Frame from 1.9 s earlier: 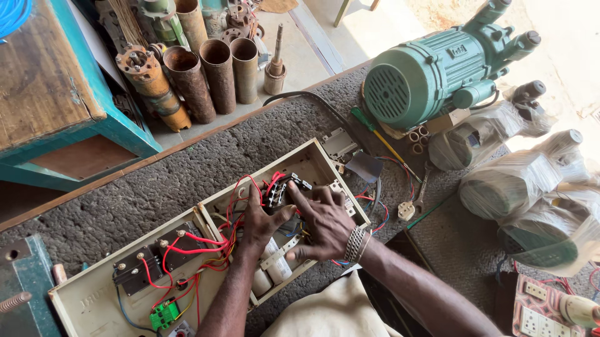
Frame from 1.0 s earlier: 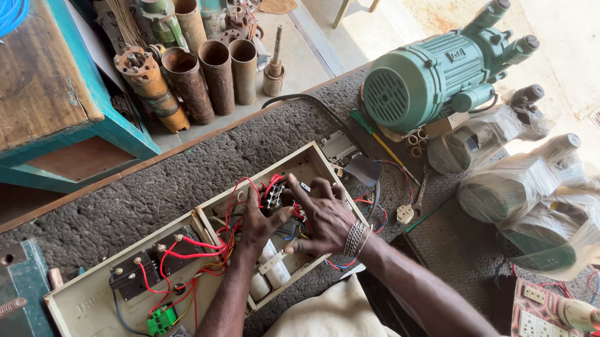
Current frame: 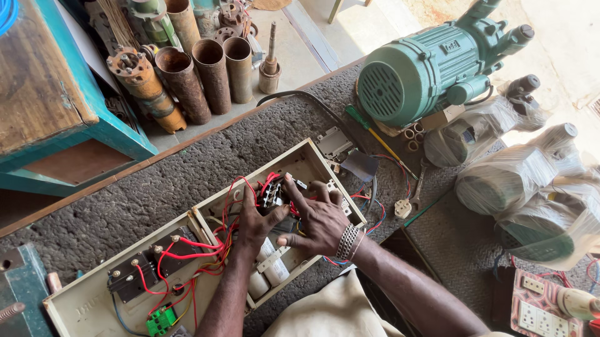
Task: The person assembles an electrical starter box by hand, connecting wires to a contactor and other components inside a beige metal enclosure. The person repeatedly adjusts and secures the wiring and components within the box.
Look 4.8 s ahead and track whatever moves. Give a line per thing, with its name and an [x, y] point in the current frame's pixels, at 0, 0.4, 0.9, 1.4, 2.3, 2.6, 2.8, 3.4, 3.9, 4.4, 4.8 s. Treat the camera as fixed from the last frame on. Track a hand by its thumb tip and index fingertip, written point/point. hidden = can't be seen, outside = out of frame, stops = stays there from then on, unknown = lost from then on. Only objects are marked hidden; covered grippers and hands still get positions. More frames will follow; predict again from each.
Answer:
right hand: [284, 246]/[294, 176] [280, 242]/[301, 176] [281, 245]/[316, 169] [283, 250]/[312, 169] [290, 260]/[292, 177] [292, 258]/[290, 176] [291, 256]/[289, 179] [299, 217]/[288, 195] [337, 183]/[329, 170] [297, 196]/[290, 182] [296, 203]/[287, 183]

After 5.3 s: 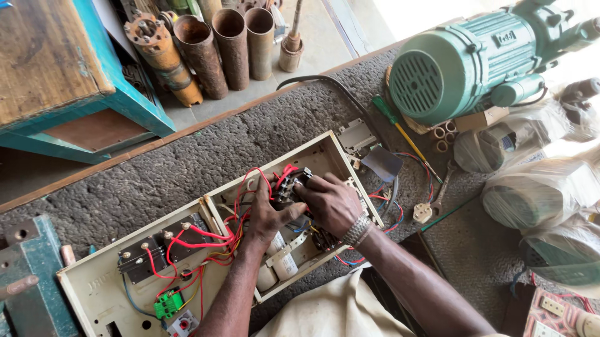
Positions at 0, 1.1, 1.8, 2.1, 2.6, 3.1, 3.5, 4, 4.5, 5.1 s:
right hand: [306, 208]/[296, 187] [313, 207]/[297, 187] [309, 204]/[300, 184] [313, 201]/[304, 182] [312, 204]/[300, 184] [314, 211]/[299, 191] [311, 204]/[302, 186] [313, 207]/[297, 191] [314, 198]/[304, 184] [304, 194]/[302, 185]

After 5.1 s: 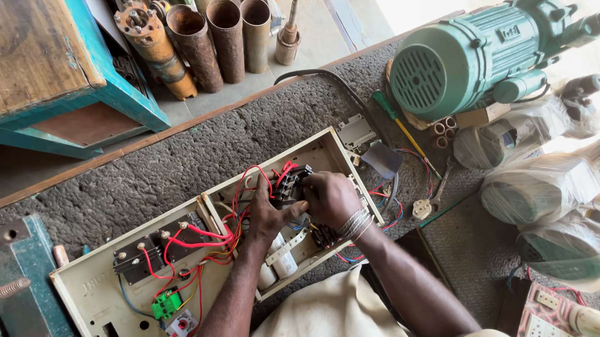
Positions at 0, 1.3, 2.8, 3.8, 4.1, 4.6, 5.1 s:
right hand: [305, 193]/[302, 183] [298, 237]/[302, 180] [307, 220]/[308, 185] [303, 224]/[305, 185] [304, 221]/[308, 188] [302, 207]/[302, 185] [323, 187]/[292, 185]

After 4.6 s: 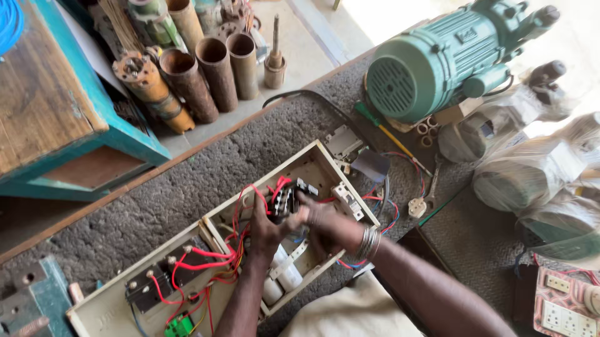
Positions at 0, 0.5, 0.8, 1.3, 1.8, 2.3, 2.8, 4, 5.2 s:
black contactor with red wires: [288, 199] [286, 198] [286, 201] [286, 201] [287, 202] [288, 196] [288, 196] [289, 199] [299, 207]
right hand: [300, 219]/[300, 198] [316, 196]/[289, 199] [316, 200]/[291, 197] [310, 210]/[301, 206] [301, 224]/[300, 196] [300, 227]/[298, 192] [299, 232]/[303, 188] [300, 211]/[290, 193] [305, 212]/[277, 154]

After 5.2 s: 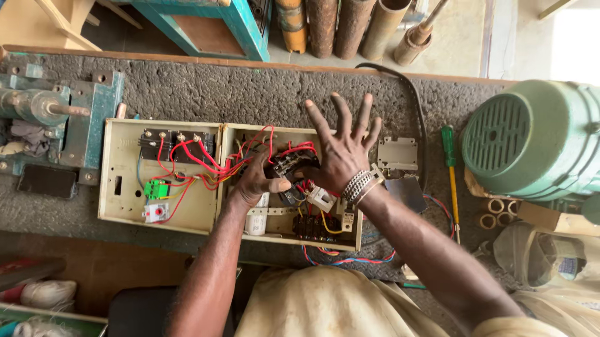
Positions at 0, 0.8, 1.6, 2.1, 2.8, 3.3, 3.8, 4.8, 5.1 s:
black contactor with red wires: [292, 168] [290, 170] [288, 160] [290, 160] [294, 166] [294, 167] [318, 139] [296, 160] [294, 158]
left hand: [285, 186]/[295, 146] [288, 185]/[295, 140] [289, 182]/[300, 144] [290, 180]/[299, 147] [287, 183]/[297, 148] [282, 184]/[288, 144] [312, 156]/[325, 125] [285, 176]/[300, 144] [284, 177]/[296, 143]
right hand: [296, 178]/[305, 108] [292, 166]/[312, 97] [297, 168]/[295, 92] [317, 164]/[300, 95] [320, 178]/[315, 147] [392, 199]/[423, 175] [403, 248]/[432, 230] [313, 210]/[323, 189] [321, 208]/[325, 187]

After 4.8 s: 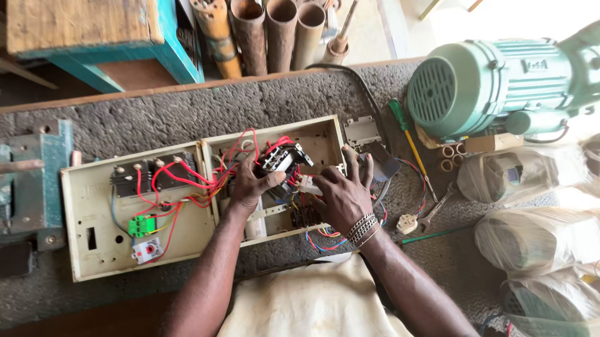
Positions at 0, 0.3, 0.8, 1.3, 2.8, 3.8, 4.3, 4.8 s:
dark gray sandpaper sheet: [381, 162] [381, 162] [381, 162] [380, 155] [429, 167] stops
right hand: [312, 202]/[314, 180] [316, 200]/[313, 180] [313, 196]/[313, 183] [397, 157]/[400, 147] [374, 143]/[380, 138] [296, 167]/[296, 161] [303, 202]/[295, 161] [301, 197]/[292, 163]

